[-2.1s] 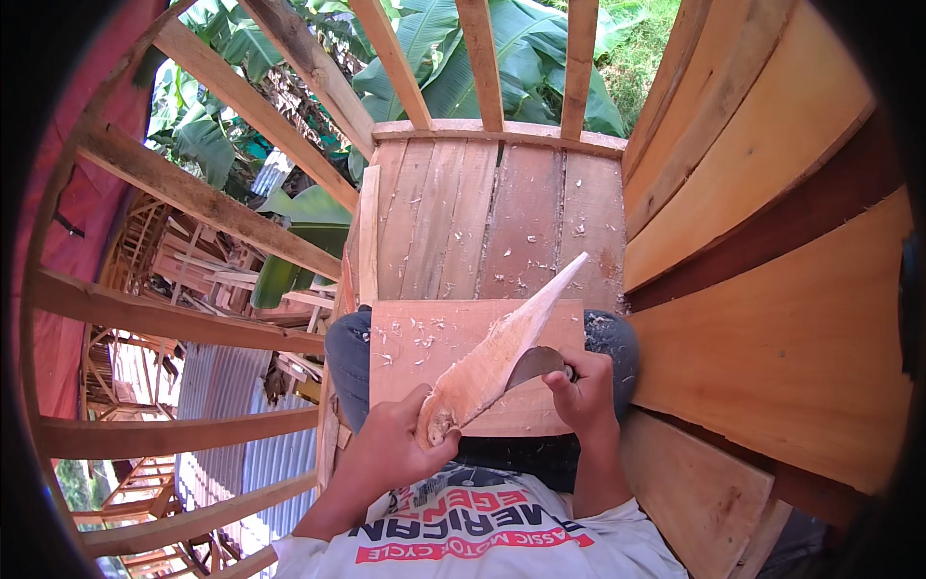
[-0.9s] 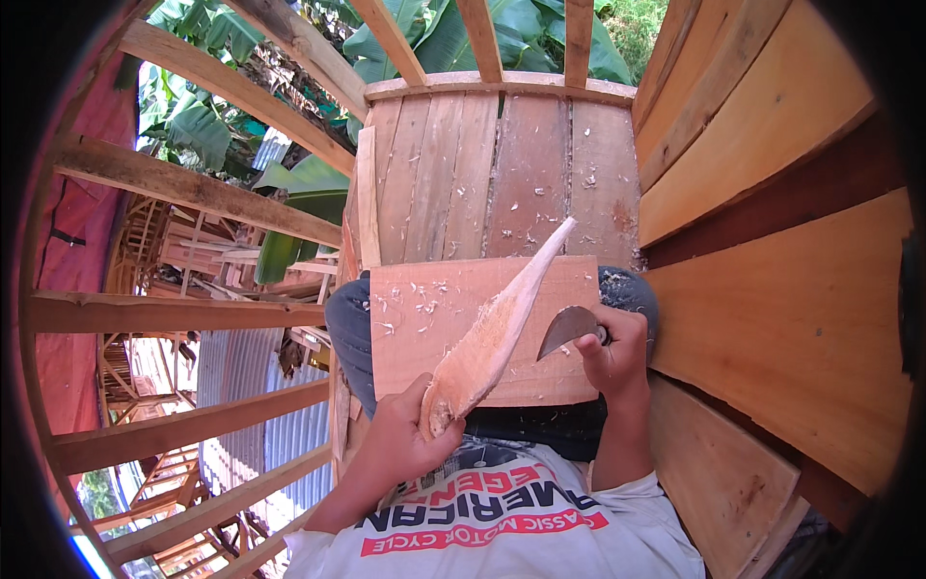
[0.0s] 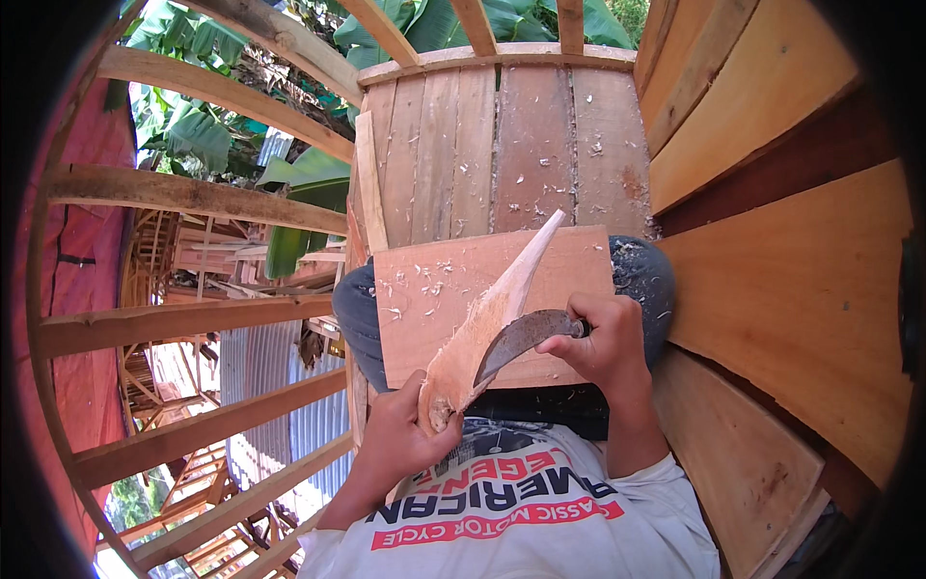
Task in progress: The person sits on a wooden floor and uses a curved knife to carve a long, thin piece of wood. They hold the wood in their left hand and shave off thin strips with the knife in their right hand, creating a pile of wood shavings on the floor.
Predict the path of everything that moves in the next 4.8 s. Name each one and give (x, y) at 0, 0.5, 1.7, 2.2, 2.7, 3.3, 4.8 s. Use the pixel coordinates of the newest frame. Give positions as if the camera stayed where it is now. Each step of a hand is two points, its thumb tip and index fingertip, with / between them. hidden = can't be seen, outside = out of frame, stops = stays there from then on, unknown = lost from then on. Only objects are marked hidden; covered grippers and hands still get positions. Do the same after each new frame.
long tapered piece of wood: (476, 342) (480, 355) (490, 371) (453, 379) (464, 376) (466, 381) (466, 372)
curved knife: (538, 326) (550, 303) (580, 266) (518, 326) (477, 342) (488, 340) (500, 307)
left hand: (454, 419)/(446, 382) (455, 424)/(448, 385) (460, 434)/(451, 405) (449, 426)/(450, 429) (452, 421)/(456, 428) (452, 419)/(451, 430) (444, 416)/(446, 428)
right hand: (525, 351)/(581, 330) (541, 324)/(600, 319) (565, 277)/(604, 298) (514, 336)/(552, 350) (495, 368)/(511, 360) (505, 352)/(525, 353) (516, 336)/(537, 333)

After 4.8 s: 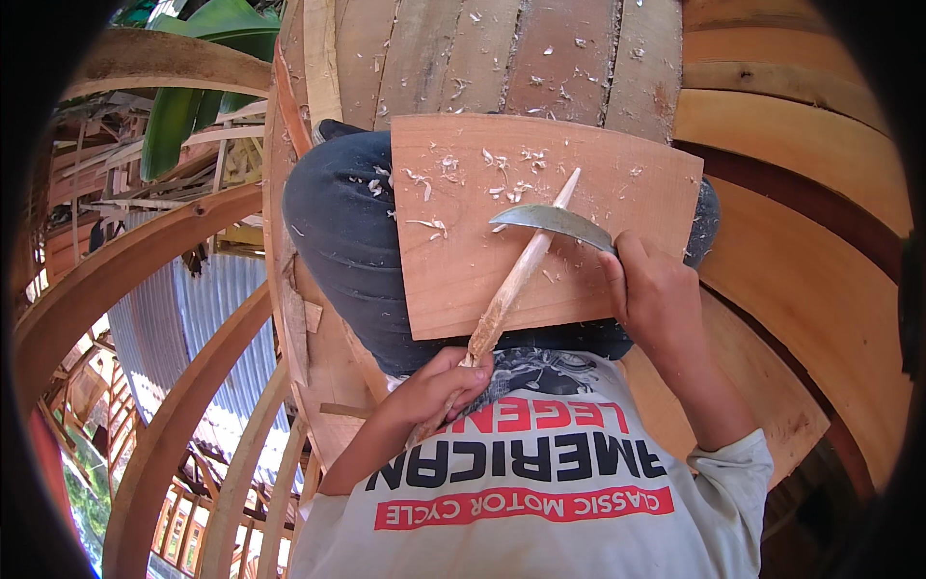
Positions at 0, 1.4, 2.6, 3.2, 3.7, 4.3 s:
curved knife: (564, 223) (544, 252) (624, 232) (528, 267) (552, 244) (618, 204)
right hand: (595, 268)/(617, 266) (585, 294)/(601, 294) (649, 275)/(653, 297) (558, 286)/(596, 284) (576, 263)/(615, 261) (650, 235)/(668, 262)

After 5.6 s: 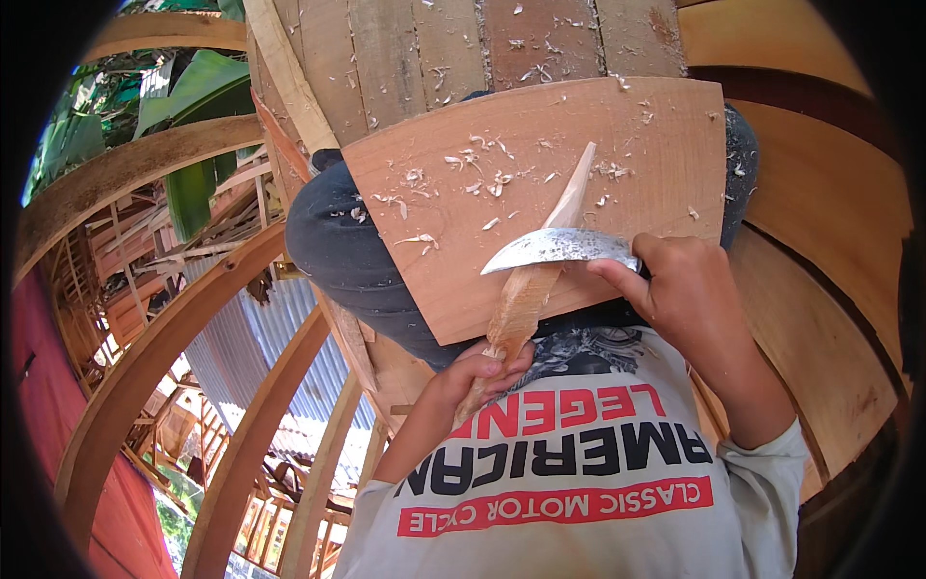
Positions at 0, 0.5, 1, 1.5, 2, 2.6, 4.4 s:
long tapered piece of wood: (525, 294) (523, 298) (533, 305) (502, 291) (520, 302) (532, 316) (544, 312)
curved knife: (573, 245) (747, 105) (691, 137) (599, 248) (627, 136) (614, 183) (670, 131)
left hand: (498, 360)/(511, 367) (499, 363)/(508, 367) (517, 373)/(519, 373) (520, 370)/(476, 351) (515, 372)/(488, 359) (522, 384)/(492, 373) (528, 373)/(492, 363)
right hand: (610, 253)/(659, 255) (737, 139)/(756, 182) (695, 169)/(723, 205) (621, 272)/(655, 288) (638, 174)/(684, 201) (625, 219)/(678, 234) (659, 189)/(708, 220)

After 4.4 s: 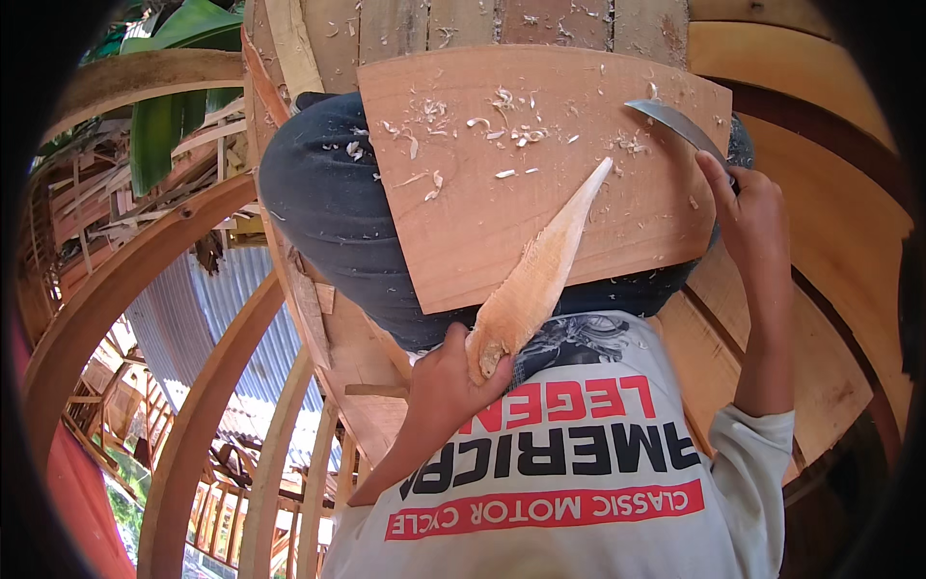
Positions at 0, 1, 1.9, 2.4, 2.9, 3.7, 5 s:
long tapered piece of wood: (530, 291) (536, 287) (526, 291) (489, 282) (560, 186) (615, 85) (581, 195)
curved knife: (686, 129) (677, 131) (707, 122) (661, 157) (657, 158) (707, 118) (814, 101)
left hand: (510, 355)/(469, 342) (512, 355)/(476, 344) (508, 356)/(478, 345) (487, 352)/(484, 352) (561, 279)/(533, 300) (610, 168)/(576, 183) (567, 340)/(533, 291)
right hand: (671, 179)/(706, 217) (674, 170)/(711, 210) (712, 153)/(731, 193) (666, 191)/(660, 208) (648, 183)/(634, 221) (696, 152)/(689, 193) (813, 121)/(783, 141)

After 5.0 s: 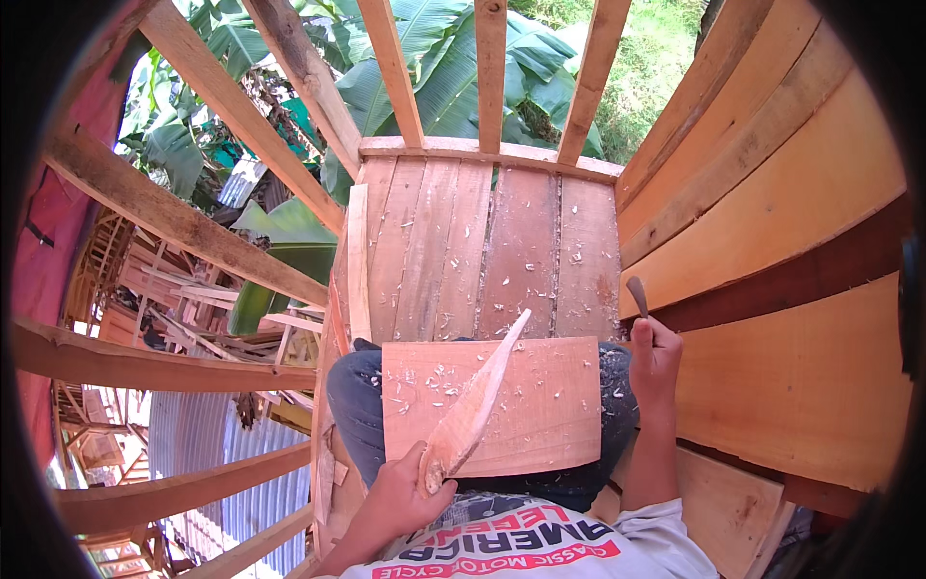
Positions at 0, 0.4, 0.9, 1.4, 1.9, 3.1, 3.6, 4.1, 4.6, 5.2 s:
long tapered piece of wood: (469, 414) (488, 416) (496, 415) (484, 436) (497, 435) (472, 434) (467, 432) (501, 454) (481, 412) (488, 422)
curved knife: (639, 301) (563, 357) (555, 384) (648, 321) (575, 376) (543, 395) (634, 338) (663, 317) (539, 407) (536, 425)
left hand: (456, 487)/(443, 462) (462, 484)/(451, 452) (473, 487)/(459, 461) (466, 505)/(453, 475) (474, 514)/(462, 477) (461, 504)/(442, 476) (448, 497)/(422, 478) (475, 522)/(448, 503) (467, 488)/(441, 467) (492, 500)/(478, 460)
right hand: (628, 320)/(629, 346) (564, 366)/(591, 376) (563, 395)/(576, 398) (639, 343)/(634, 364) (575, 391)/(601, 392) (554, 408)/(573, 401) (626, 358)/(624, 378) (653, 337)/(650, 364) (546, 419)/(565, 416) (551, 434)/(564, 427)

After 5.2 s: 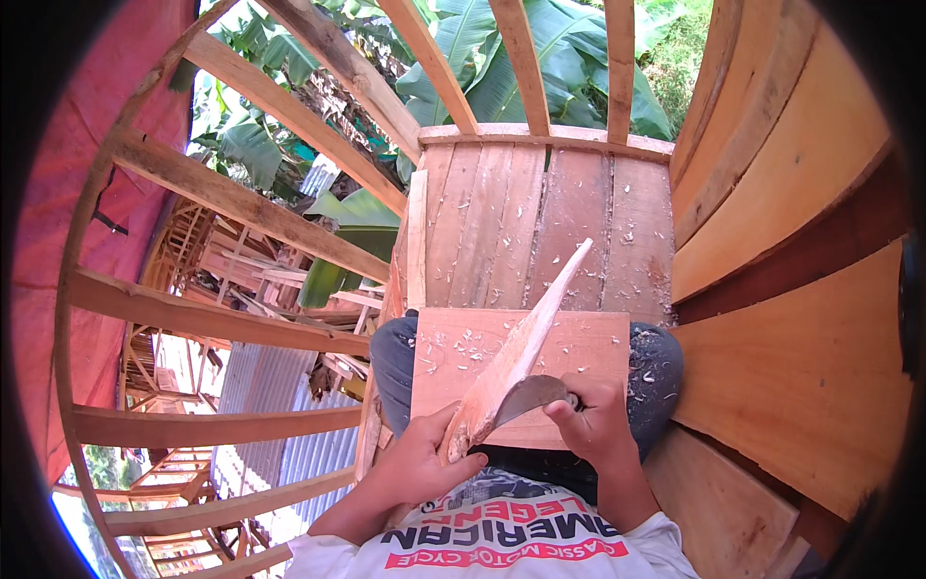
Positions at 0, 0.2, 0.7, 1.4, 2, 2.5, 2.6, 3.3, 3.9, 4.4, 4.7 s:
long tapered piece of wood: (495, 382) (500, 386) (507, 413) (513, 413) (517, 420) (493, 400) (499, 399) (522, 411) (511, 419) (512, 415) (527, 456)
curved knife: (538, 391) (540, 394) (575, 349) (581, 343) (588, 348) (627, 322) (597, 334) (575, 378) (572, 373) (586, 349) (700, 231)
left hand: (484, 460)/(482, 420) (485, 468)/(485, 427) (491, 485)/(498, 458) (498, 489)/(489, 470) (500, 495)/(495, 472) (477, 487)/(471, 468) (469, 483)/(470, 468) (489, 488)/(490, 475) (483, 492)/(488, 475) (486, 481)/(488, 469) (475, 491)/(475, 478)
right hand: (546, 399)/(574, 400) (535, 410)/(571, 402) (563, 371)/(585, 382) (585, 346)/(614, 362) (577, 364)/(605, 373) (631, 332)/(632, 366) (592, 352)/(601, 378) (558, 394)/(604, 378) (556, 388)/(613, 371) (563, 366)/(618, 350) (672, 254)/(680, 296)

